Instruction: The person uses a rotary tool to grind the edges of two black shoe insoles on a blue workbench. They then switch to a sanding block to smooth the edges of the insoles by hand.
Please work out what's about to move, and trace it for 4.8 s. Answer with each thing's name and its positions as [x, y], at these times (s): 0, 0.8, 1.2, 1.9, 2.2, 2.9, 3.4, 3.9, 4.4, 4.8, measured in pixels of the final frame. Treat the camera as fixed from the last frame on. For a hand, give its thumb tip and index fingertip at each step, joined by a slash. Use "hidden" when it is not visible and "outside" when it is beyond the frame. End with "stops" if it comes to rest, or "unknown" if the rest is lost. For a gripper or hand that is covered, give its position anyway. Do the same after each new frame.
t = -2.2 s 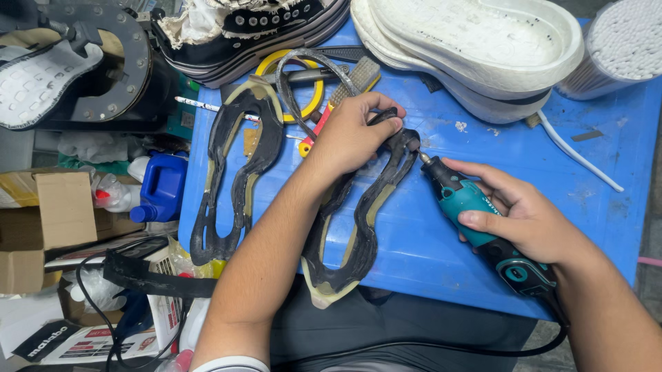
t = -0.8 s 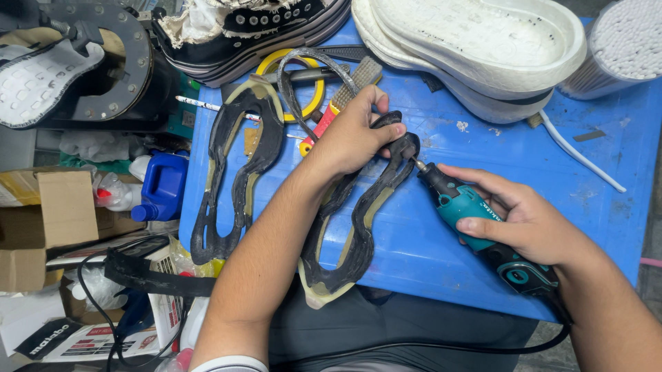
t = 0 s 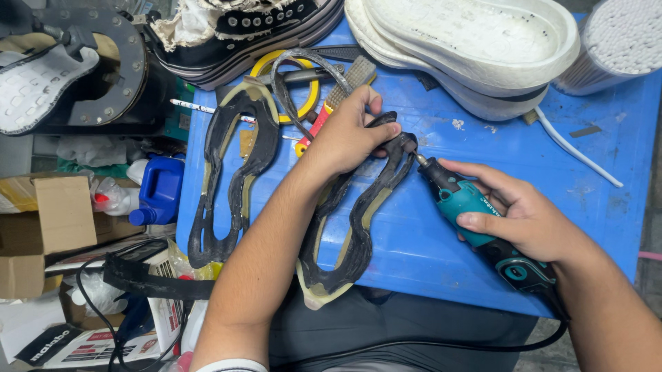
teal and black rotary tool: [478, 222] [497, 219] [505, 222] [481, 225] [480, 228] [490, 239] [459, 224] [453, 222] stops
black and tan cut-out insole: [350, 212] [353, 210] [362, 197] [420, 195] [420, 217] [373, 138] [385, 141] [386, 136] stops
left hand: [398, 126]/[378, 115] [403, 126]/[410, 119] [407, 111]/[392, 107] [341, 205]/[348, 179] [407, 236]/[387, 201] [368, 177]/[362, 147] [363, 187]/[367, 188] stops
right hand: [461, 222]/[443, 168] [492, 216]/[473, 153] [515, 225]/[488, 157] [478, 227]/[453, 178] [481, 229]/[450, 181] [480, 272]/[445, 207] [444, 249]/[409, 191] [443, 241]/[405, 188] [449, 249]/[399, 200] [447, 246]/[399, 197]

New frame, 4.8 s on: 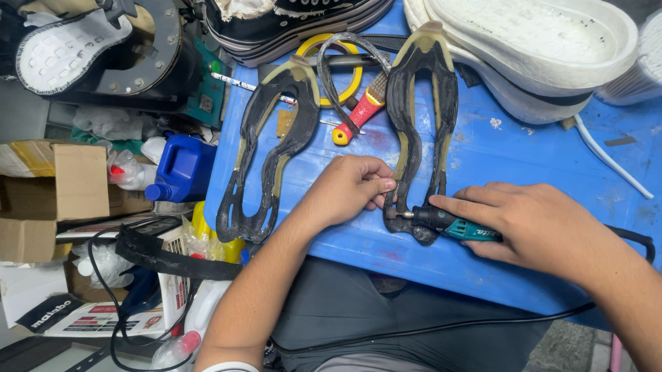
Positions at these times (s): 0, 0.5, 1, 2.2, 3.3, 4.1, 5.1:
teal and black rotary tool: [481, 230] [480, 230] [481, 234] [478, 233] [479, 232] [475, 235] [466, 240]
right hand: [475, 250]/[429, 197] [477, 250]/[431, 197] [481, 255]/[430, 206] [482, 255]/[426, 206] [473, 249]/[430, 197] [468, 252]/[433, 198] [466, 258]/[435, 210]

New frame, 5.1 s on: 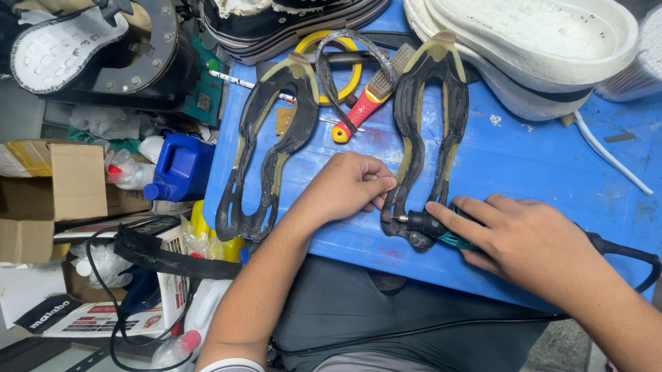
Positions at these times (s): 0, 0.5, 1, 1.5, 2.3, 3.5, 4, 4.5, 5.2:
teal and black rotary tool: [465, 237] [468, 234] [471, 238] [468, 237] [469, 239] [490, 251] [481, 253] [476, 256] [474, 258]
left hand: [393, 182]/[393, 186] [393, 181]/[394, 186] [393, 182]/[394, 185] [394, 183]/[394, 184] [394, 182]/[394, 185] [403, 205]/[385, 184] stops
right hand: [466, 255]/[434, 206] [470, 248]/[439, 201] [481, 261]/[430, 211] [475, 259]/[425, 208] [476, 261]/[426, 212] [486, 269]/[454, 214] [480, 271]/[447, 220] [477, 273]/[441, 222] [479, 275]/[437, 223]

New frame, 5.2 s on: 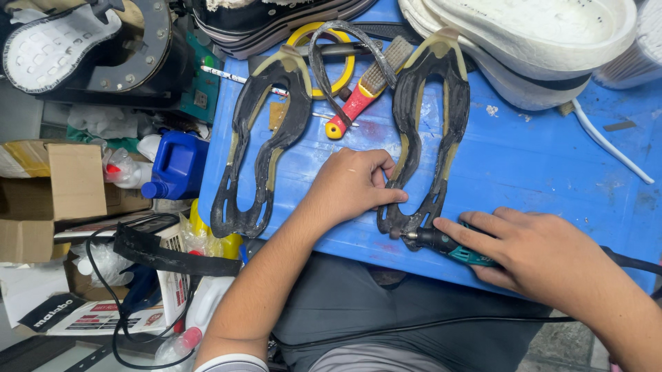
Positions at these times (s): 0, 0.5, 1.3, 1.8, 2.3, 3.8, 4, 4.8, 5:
teal and black rotary tool: [474, 253] [501, 250] [532, 245] [529, 245] [527, 245] [515, 247] stops
black and tan cut-out insole: [427, 141] [423, 138] [440, 128] stops
left hand: [403, 200]/[384, 179] [402, 199]/[384, 177] [429, 237]/[431, 208] [428, 234]/[426, 212] [426, 232]/[424, 212] [421, 232]/[414, 218] stops
right hand: [479, 270]/[436, 218] [502, 272]/[470, 211] [522, 265]/[494, 202] [522, 266]/[491, 206] [520, 266]/[487, 206] [510, 268]/[486, 208] stops

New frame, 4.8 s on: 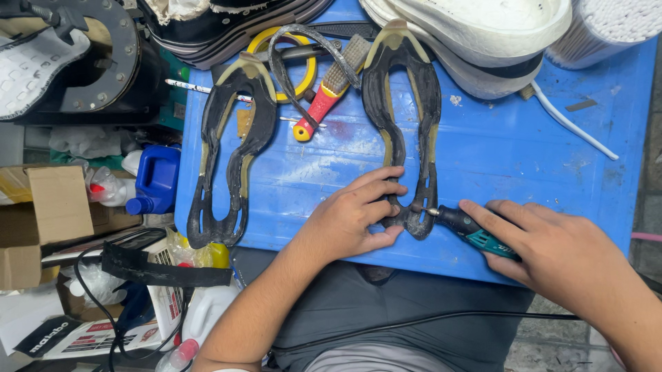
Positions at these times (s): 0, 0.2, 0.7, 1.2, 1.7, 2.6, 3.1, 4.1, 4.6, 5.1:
left hand: [397, 231]/[388, 219] [397, 231]/[387, 219] [398, 232]/[389, 219] [398, 233]/[391, 219] [398, 232]/[391, 218] [399, 230]/[386, 219] [399, 229]/[388, 217] [402, 228]/[402, 207] stops

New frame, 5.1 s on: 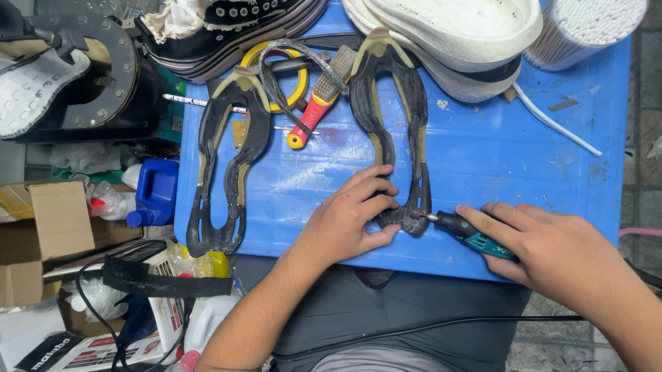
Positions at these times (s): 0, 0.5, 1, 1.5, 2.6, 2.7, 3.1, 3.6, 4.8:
teal and black rotary tool: [491, 243] [489, 249] [495, 251] [520, 247] [509, 225] [509, 224] [508, 224] [501, 235] [502, 249]
left hand: [395, 231]/[392, 209] [394, 231]/[393, 209] [395, 232]/[392, 209] [437, 189]/[416, 136] [422, 180]/[422, 164] [420, 179]/[422, 164] [415, 180]/[415, 165] [417, 187]/[426, 180] [404, 231]/[424, 179]
right hand: [490, 263]/[459, 208] [490, 271]/[456, 215] [490, 272]/[459, 214] [510, 266]/[479, 207] [497, 243]/[467, 187] [499, 242]/[468, 186] [498, 243]/[470, 186] [496, 256]/[465, 198] [497, 271]/[467, 212]

